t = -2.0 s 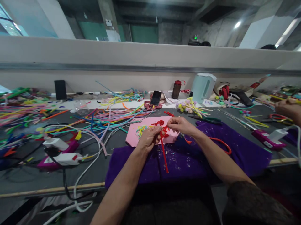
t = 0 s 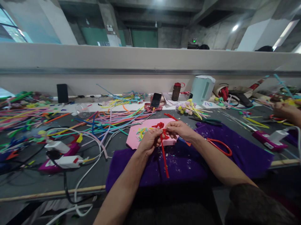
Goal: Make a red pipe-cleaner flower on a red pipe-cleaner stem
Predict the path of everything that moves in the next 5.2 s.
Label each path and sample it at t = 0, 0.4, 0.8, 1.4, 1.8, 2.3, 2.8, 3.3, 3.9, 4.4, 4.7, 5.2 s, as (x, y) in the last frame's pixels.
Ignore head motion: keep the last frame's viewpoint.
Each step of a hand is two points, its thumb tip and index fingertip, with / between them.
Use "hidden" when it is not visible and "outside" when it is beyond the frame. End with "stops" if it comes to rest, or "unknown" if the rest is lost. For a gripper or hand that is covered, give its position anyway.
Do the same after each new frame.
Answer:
blue hot glue gun: (184, 142) (184, 142) (184, 142) (184, 142) (184, 142) (184, 142) hidden hidden hidden (184, 145) (186, 142) (185, 136)
right hand: (167, 128)/(168, 132) (166, 131)/(167, 133) (167, 130)/(166, 131) (168, 131)/(168, 132) (168, 130)/(169, 131) (172, 127)/(170, 130) (169, 130)/(167, 131) (173, 142)/(173, 142) (174, 138)/(170, 138) (188, 153)/(189, 141) (188, 146)/(188, 142) (190, 144)/(183, 144)

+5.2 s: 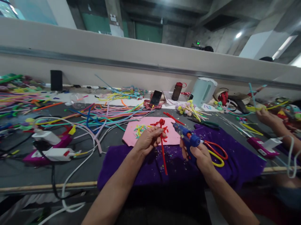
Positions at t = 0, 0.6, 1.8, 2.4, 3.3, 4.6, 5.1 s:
blue hot glue gun: (188, 137) (182, 135) (180, 137) (180, 138) (178, 148) (181, 152) (181, 152)
right hand: (190, 145)/(182, 144) (186, 145)/(177, 146) (184, 146)/(176, 146) (184, 147)/(178, 151) (182, 153)/(182, 145) (166, 131)/(166, 134) (166, 133)/(168, 136)

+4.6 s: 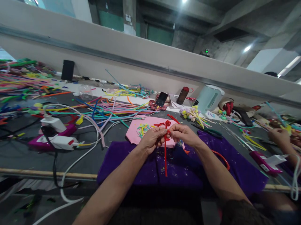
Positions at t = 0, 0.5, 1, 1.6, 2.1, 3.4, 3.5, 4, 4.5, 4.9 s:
red pipe-cleaner flower with stem: (165, 148) (166, 147) (169, 146) (169, 145) (164, 151) (162, 156) (162, 156) (161, 155) (161, 152) (162, 149)
left hand: (168, 130)/(168, 135) (169, 132)/(169, 137) (170, 132)/(171, 136) (171, 131)/(171, 134) (172, 136)/(173, 139) (174, 139)/(174, 143) (174, 139)/(174, 143) (174, 139)/(174, 143) (172, 135)/(173, 138) (167, 129)/(169, 133)
right hand: (172, 133)/(171, 136) (172, 134)/(173, 138) (174, 135)/(173, 134) (174, 133)/(172, 132) (182, 130)/(181, 131) (180, 135)/(179, 136) (180, 135)/(179, 136) (180, 135)/(178, 136) (186, 130)/(181, 125) (182, 130)/(178, 124)

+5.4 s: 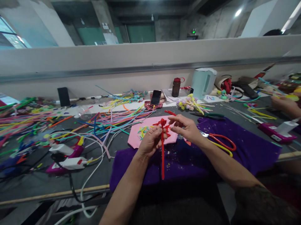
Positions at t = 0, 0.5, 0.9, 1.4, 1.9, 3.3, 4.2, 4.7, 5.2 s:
right hand: (172, 129)/(168, 119) (171, 130)/(167, 123) (171, 129)/(168, 120) (173, 125)/(171, 123) (172, 127)/(170, 125) (172, 129)/(170, 126) (164, 138)/(167, 143) (164, 138)/(167, 142) (165, 142)/(169, 145)

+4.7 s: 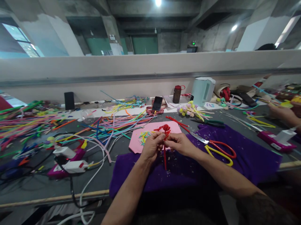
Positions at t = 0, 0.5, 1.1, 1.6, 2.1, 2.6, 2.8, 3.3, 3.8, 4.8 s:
red pipe-cleaner flower with stem: (165, 148) (166, 152) (168, 154) (163, 149) (159, 149) (158, 150) (158, 150) (158, 150) (162, 151) (165, 151)
right hand: (166, 143)/(169, 147) (166, 146)/(170, 150) (168, 146)/(171, 149) (174, 135)/(174, 139) (178, 131)/(179, 134) (171, 133)/(173, 132) (173, 132)/(174, 132) (173, 130)/(171, 130) (172, 132)/(168, 131) (168, 134)/(167, 135)

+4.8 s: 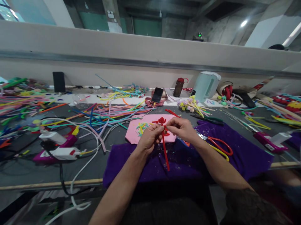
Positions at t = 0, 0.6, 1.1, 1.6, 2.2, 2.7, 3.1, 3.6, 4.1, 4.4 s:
blue hot glue gun: (184, 143) (184, 143) (184, 143) (184, 143) (184, 143) (184, 143) (180, 144) (193, 137) (184, 137) (182, 137)
right hand: (169, 127)/(167, 128) (168, 125)/(169, 129) (170, 123)/(170, 129) (168, 129)/(168, 130) (167, 128)/(168, 131) (173, 128)/(171, 131) (181, 151)/(183, 139) (193, 147)/(189, 143) (186, 148)/(178, 148) (184, 147)/(177, 146)

